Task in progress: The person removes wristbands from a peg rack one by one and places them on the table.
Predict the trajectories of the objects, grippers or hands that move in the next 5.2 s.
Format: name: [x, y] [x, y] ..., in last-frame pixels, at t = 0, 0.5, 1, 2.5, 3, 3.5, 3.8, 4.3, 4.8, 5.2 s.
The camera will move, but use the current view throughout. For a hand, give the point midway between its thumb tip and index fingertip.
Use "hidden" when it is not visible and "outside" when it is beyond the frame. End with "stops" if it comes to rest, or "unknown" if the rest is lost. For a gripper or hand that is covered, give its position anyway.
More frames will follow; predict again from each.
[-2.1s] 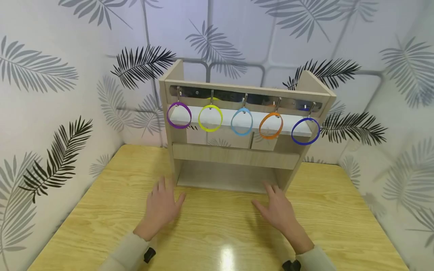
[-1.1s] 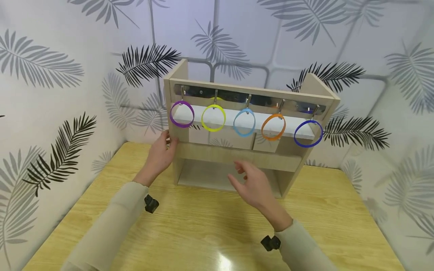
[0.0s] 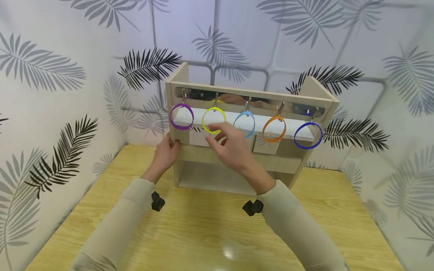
purple wristband: [182, 117] [182, 117] [181, 117] [182, 119] [182, 119] [183, 123] [191, 133] [201, 156] [201, 176] [198, 191]
right hand: [209, 132] [198, 121] [193, 115] [193, 114] [195, 113] [196, 116] [202, 125] [209, 147] [208, 166] [205, 179]

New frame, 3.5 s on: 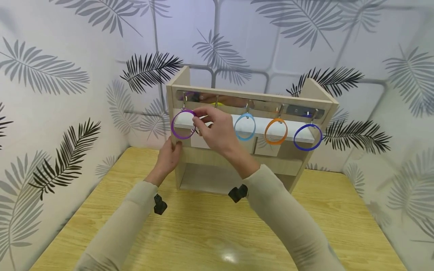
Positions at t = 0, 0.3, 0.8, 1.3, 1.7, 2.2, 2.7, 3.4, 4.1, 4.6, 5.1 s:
purple wristband: [184, 125] [192, 134] [201, 157] [202, 178] [199, 193] [196, 200] [195, 205] [196, 207] stops
right hand: [197, 118] [203, 127] [210, 149] [209, 168] [206, 180] [205, 187] [204, 191] [205, 196] [210, 191] [216, 180] [222, 160]

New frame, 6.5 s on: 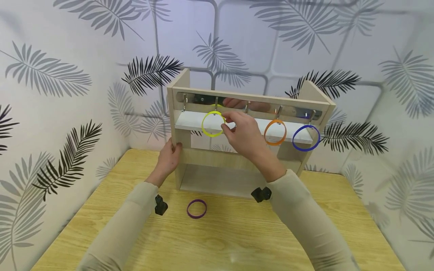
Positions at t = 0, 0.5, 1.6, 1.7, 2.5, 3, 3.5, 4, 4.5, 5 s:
yellow wristband: [214, 124] [214, 124] [211, 124] [211, 124] [209, 131] [218, 142] [227, 150] [235, 157] [238, 166] [236, 181]
right hand: [223, 122] [222, 120] [219, 120] [220, 121] [218, 123] [224, 135] [234, 143] [240, 149] [243, 158] [240, 173]

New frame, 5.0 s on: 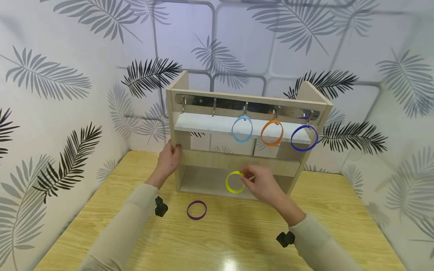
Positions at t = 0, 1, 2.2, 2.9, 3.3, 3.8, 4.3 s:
yellow wristband: [236, 182] [230, 203] [227, 213] stops
right hand: [239, 173] [236, 191] [233, 199] [233, 202] stops

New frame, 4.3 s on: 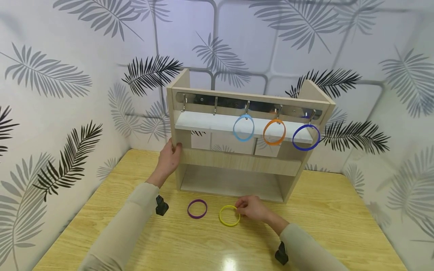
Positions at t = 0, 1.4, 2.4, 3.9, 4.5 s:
right hand: [235, 204] [242, 179] [250, 149] [247, 123] [247, 121]

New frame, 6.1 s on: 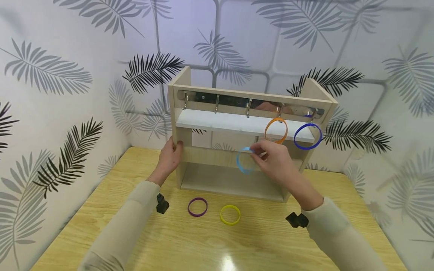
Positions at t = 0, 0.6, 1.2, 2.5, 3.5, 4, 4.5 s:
light blue wristband: [248, 160] [249, 180] [250, 191] [249, 202] [250, 208] [253, 210] [256, 210]
right hand: [249, 152] [249, 170] [249, 179] [249, 188] [250, 194] [254, 195] [258, 196]

